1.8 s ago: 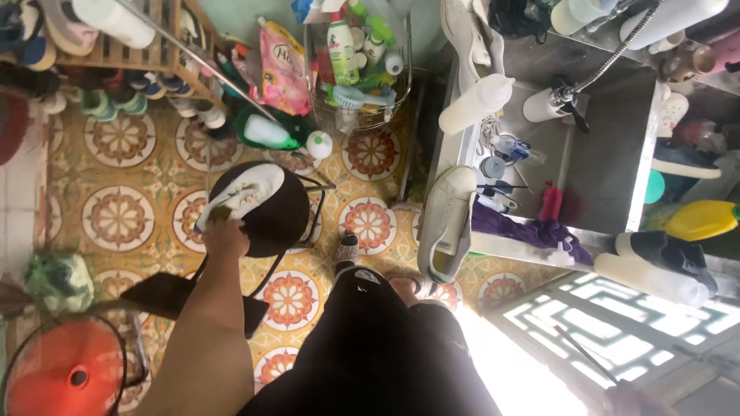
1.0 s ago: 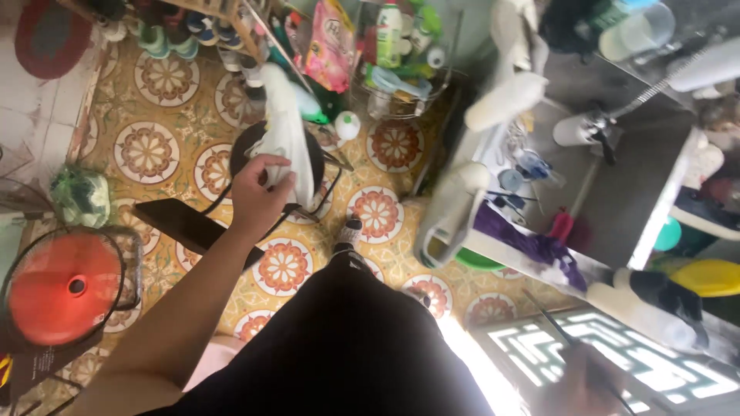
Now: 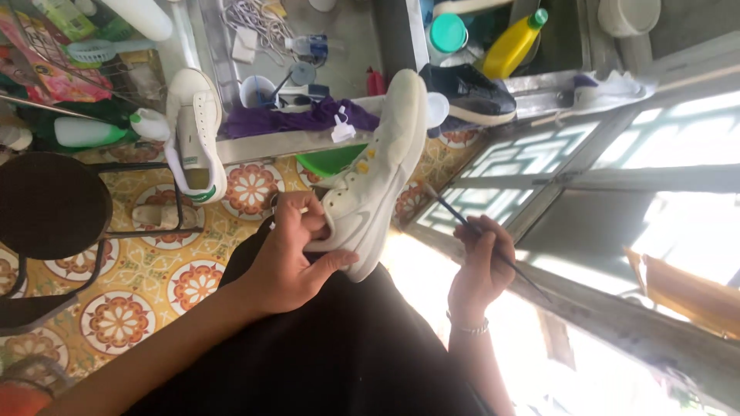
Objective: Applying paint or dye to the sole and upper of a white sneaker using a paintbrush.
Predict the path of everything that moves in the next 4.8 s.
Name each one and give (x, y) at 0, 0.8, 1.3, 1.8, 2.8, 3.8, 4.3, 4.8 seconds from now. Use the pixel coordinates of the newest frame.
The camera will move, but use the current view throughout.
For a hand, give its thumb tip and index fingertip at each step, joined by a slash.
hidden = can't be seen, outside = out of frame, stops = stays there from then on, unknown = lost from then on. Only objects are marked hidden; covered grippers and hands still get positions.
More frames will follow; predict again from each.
white sneaker with purple heel trim and yellow lace loops: (372, 179) (365, 237) (372, 195) (449, 176) (499, 182) (503, 192) (477, 191) (469, 188)
blue-handled paintbrush: (486, 240) (442, 293) (451, 248) (534, 219) (571, 191) (558, 191) (614, 185) (591, 173)
left hand: (351, 254)/(321, 210) (325, 232)/(345, 208) (377, 205)/(381, 172) (469, 183)/(463, 154) (522, 191)/(503, 171) (535, 191)/(516, 88) (483, 171)/(470, 98) (489, 168)/(457, 99)
right hand: (489, 234)/(483, 220) (412, 285)/(391, 227) (401, 255)/(416, 217) (473, 224)/(492, 207) (519, 189)/(545, 159) (523, 184)/(555, 141) (668, 198)/(621, 149) (581, 168)/(589, 167)

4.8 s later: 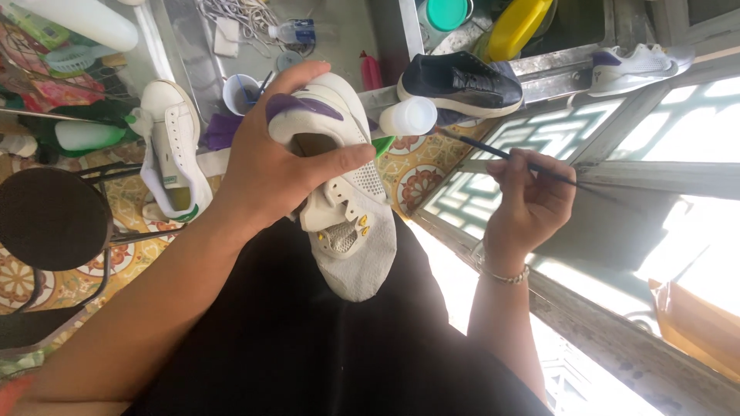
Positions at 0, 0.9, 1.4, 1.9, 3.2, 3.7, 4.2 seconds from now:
white sneaker with purple heel trim and yellow lace loops: (341, 187) (321, 174) (323, 176) (328, 181) (335, 184) stops
blue-handled paintbrush: (532, 166) (450, 122) (479, 124) (528, 146) (437, 230) (418, 240) (419, 244)
left hand: (364, 163)/(327, 71) (323, 145)/(302, 62) (326, 148)/(305, 63) (335, 152)/(315, 66) (341, 142)/(321, 66) (336, 146)/(314, 67) (340, 148)/(315, 64)
right hand: (521, 159)/(530, 159) (439, 117)/(447, 113) (461, 118)/(471, 114) (512, 134)/(527, 137) (433, 232)/(459, 240) (403, 231)/(420, 248) (403, 227)/(419, 250)

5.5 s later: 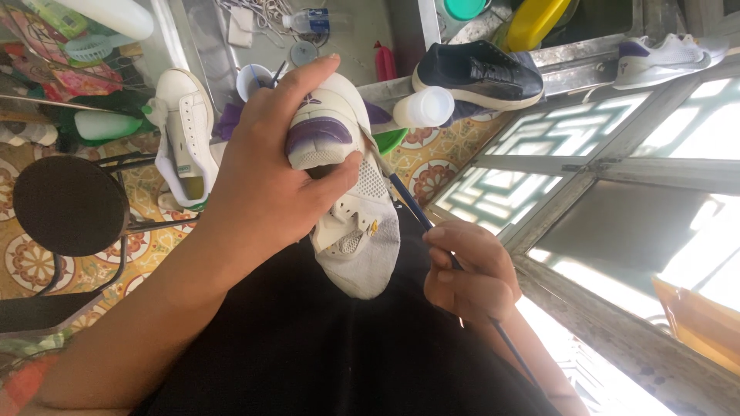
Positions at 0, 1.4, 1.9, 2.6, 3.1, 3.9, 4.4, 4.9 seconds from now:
white sneaker with purple heel trim and yellow lace loops: (347, 188) (351, 190) (350, 190) (349, 190) (351, 190) (344, 187) (316, 183) (316, 175)
blue-handled paintbrush: (451, 257) (480, 271) (492, 274) (452, 279) (457, 273) (567, 215) (555, 172) (425, 185)
left hand: (357, 163)/(334, 65) (363, 166)/(335, 69) (359, 166)/(330, 72) (359, 166)/(329, 71) (360, 169)/(333, 65) (355, 182)/(314, 63) (299, 180)/(273, 82) (297, 159)/(300, 108)
right hand: (438, 242)/(458, 266) (465, 262)/(486, 282) (471, 266)/(494, 282) (423, 251)/(444, 280) (435, 249)/(457, 281) (556, 213)/(576, 233) (541, 156)/(558, 161) (367, 214)/(383, 181)

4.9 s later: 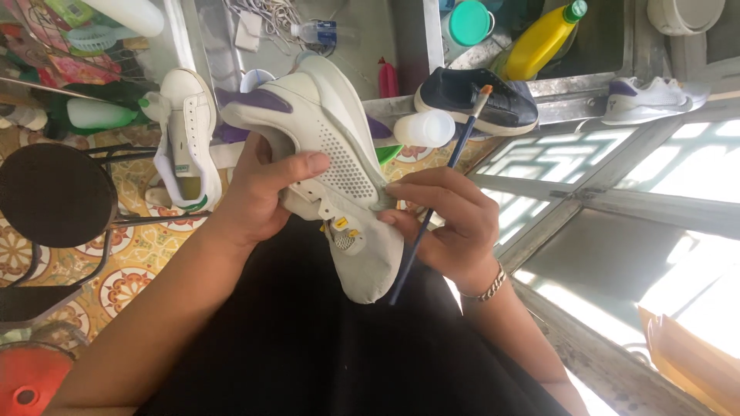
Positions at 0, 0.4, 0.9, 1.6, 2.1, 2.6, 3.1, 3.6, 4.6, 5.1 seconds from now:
blue-handled paintbrush: (439, 193) (441, 189) (435, 184) (429, 187) (534, 178) (506, 151) (482, 139) (514, 149) (508, 223) (476, 224)
left hand: (316, 159)/(321, 109) (322, 163)/(315, 106) (342, 162)/(253, 103) (375, 183)/(351, 169) (377, 181)/(351, 174) (368, 179)/(343, 173) (359, 178)/(335, 173) (363, 182)/(339, 178) (378, 182)/(354, 176) (376, 186)/(359, 180)
right hand: (380, 217)/(399, 186) (384, 193)/(396, 179) (389, 182)/(394, 174) (389, 187)/(390, 176) (594, 189)/(537, 163) (493, 137)/(506, 142) (464, 127)/(476, 132) (496, 135)/(510, 140) (533, 222)/(542, 229) (497, 224)/(507, 227)

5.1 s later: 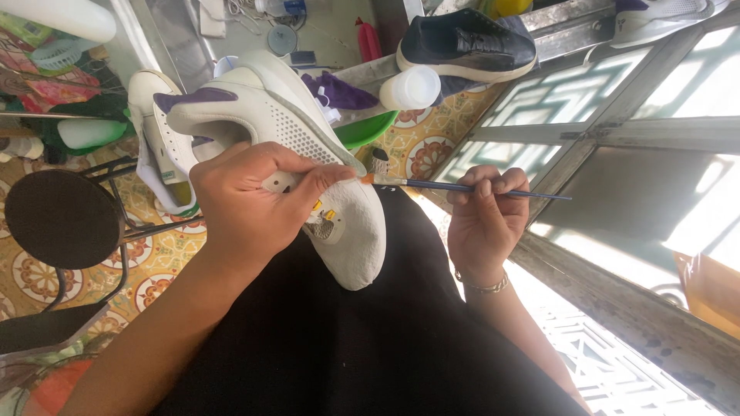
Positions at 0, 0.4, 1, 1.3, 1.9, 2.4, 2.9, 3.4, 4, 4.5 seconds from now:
blue-handled paintbrush: (466, 188) (470, 193) (479, 216) (475, 231) (500, 251) (489, 263) (490, 260) (491, 277) (509, 255) (514, 240)
left hand: (342, 168)/(323, 166) (342, 171)/(323, 168) (346, 164)/(317, 168) (346, 164)/(319, 168) (347, 170)/(318, 174) (351, 175)/(324, 177) (351, 176)/(323, 181) (311, 156)/(321, 175) (326, 157)/(314, 179) (290, 172)/(301, 192)
right hand: (488, 184)/(499, 185) (486, 190)/(500, 194) (495, 208)/(513, 216) (475, 220)/(502, 228) (477, 229)/(510, 241) (474, 243)/(510, 253) (469, 243)/(506, 253) (468, 262)/(510, 274) (492, 239)/(526, 252) (509, 228)/(538, 238)

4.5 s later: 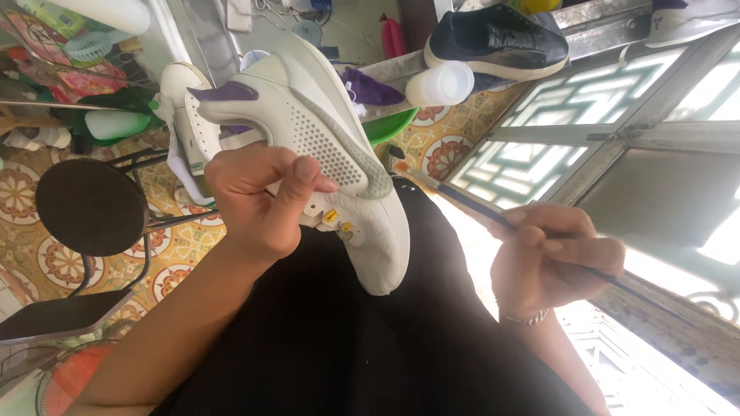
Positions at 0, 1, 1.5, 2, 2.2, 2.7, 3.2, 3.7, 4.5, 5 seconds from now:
white sneaker with purple heel trim and yellow lace loops: (333, 164) (321, 170) (323, 171) (328, 173) (328, 172) (325, 171) (327, 170) (326, 170) (375, 130) (372, 148)
blue-handled paintbrush: (538, 240) (540, 234) (526, 235) (530, 218) (529, 223) (509, 213) (523, 208) (542, 218) (558, 85) (506, 73)
left hand: (315, 162)/(323, 183) (265, 191)/(298, 207) (263, 196)/(298, 212) (267, 188)/(301, 210) (265, 185)/(301, 211) (269, 176)/(301, 208) (277, 189)/(304, 212) (274, 187)/(302, 210) (389, 189)/(363, 110) (397, 205)/(383, 169)
right hand: (534, 228)/(564, 240) (556, 233)/(575, 237) (540, 231)/(552, 239) (541, 215)/(552, 227) (540, 217)/(554, 227) (531, 211)/(539, 221) (543, 204)/(554, 212) (561, 217)/(576, 220) (540, 74)/(560, 74) (486, 67)/(500, 66)

